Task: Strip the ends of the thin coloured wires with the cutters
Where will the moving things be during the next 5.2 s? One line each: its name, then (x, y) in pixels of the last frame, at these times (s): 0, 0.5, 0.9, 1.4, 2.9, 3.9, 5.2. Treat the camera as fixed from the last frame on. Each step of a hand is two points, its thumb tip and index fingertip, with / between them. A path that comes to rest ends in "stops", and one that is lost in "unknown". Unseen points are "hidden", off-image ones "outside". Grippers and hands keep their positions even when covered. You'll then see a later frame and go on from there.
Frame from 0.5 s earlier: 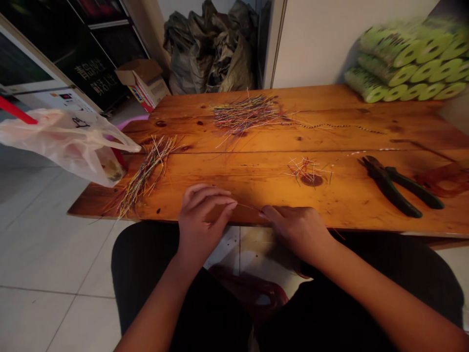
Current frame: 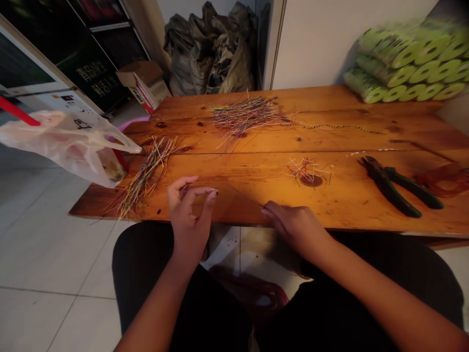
thin reddish wire: (248, 198) (258, 203) (249, 207) (252, 207) (259, 207) (256, 209) (261, 216)
left hand: (213, 193)/(214, 189) (261, 216)/(264, 207) (248, 204)/(245, 208) (242, 201)/(239, 205) (227, 196)/(224, 199) (228, 199)/(226, 200) (268, 222)/(264, 223)
right hand: (266, 210)/(267, 219) (262, 213)/(270, 230) (259, 213)/(261, 230) (263, 212)/(257, 226) (318, 224)/(311, 208) (310, 229)/(304, 210) (268, 229)/(267, 227)

